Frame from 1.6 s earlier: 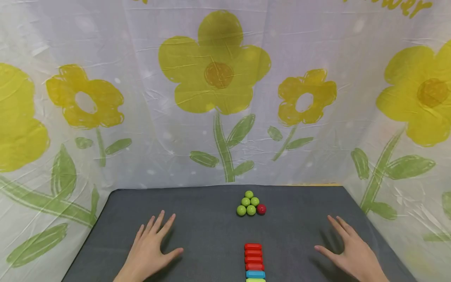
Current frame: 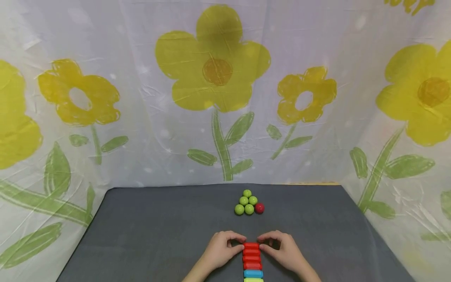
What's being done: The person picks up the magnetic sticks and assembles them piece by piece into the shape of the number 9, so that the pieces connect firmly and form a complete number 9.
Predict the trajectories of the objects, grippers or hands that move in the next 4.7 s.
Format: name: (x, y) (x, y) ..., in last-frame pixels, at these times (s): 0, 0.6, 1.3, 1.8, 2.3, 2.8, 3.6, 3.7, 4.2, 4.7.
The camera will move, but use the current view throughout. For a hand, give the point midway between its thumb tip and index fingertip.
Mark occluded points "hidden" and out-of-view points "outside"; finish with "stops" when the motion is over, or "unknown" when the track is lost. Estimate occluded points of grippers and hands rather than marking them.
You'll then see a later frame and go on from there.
red magnetic stick: (252, 246) (252, 246) (252, 246) (250, 243) (247, 231) stops
left hand: (241, 242) (240, 244) (240, 245) (240, 240) (237, 228) stops
right hand: (252, 240) (252, 243) (252, 244) (250, 240) (248, 228) (247, 227) (255, 205) stops

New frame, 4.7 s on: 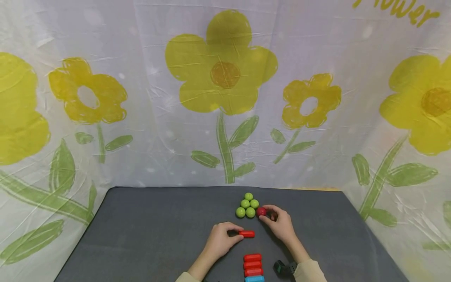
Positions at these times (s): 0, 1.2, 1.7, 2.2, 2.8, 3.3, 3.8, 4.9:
red magnetic ball: (261, 212) (263, 231) stops
left hand: (239, 232) (239, 231) (239, 230) (240, 229) (240, 229) (240, 229) (231, 217) (237, 211)
right hand: (255, 211) (255, 230) stops

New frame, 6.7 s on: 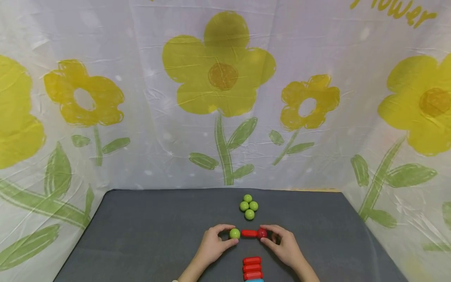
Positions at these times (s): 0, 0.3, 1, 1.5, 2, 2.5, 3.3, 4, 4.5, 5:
left hand: (232, 232) (231, 231) (232, 230) (233, 231) (232, 231) (231, 226) (243, 255) stops

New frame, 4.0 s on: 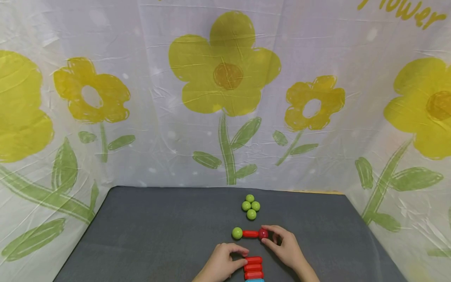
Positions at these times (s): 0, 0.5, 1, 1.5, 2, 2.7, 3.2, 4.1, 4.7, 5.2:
red magnetic stick: (253, 261) (253, 260) (253, 260) (244, 254) (227, 245) (225, 237) (228, 243) (235, 244) stops
left hand: (244, 256) (243, 257) (243, 258) (236, 252) (219, 244) (217, 237) (220, 240) (230, 247) (232, 234) (235, 235)

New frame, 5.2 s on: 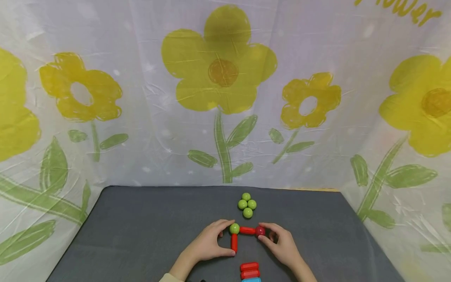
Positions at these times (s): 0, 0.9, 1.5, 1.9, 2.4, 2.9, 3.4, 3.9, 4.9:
green magnetic ball: (247, 213) (247, 213) (247, 213) (249, 212) (248, 212) (241, 212) (228, 251) (230, 257) (231, 256)
left hand: (231, 234) (229, 223) (241, 209) (245, 210) (245, 210) (237, 211) (225, 249) (226, 256) (226, 238)

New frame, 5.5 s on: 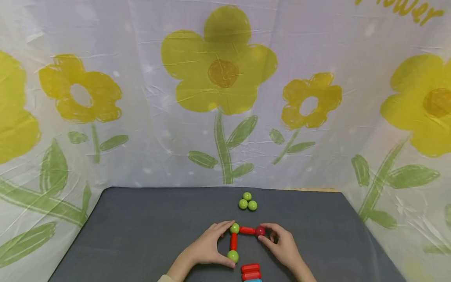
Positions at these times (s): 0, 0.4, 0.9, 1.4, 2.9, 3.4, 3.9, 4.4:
right hand: (253, 230) (251, 224) (251, 223) (251, 222) (254, 226) (251, 254) (250, 260) (249, 262)

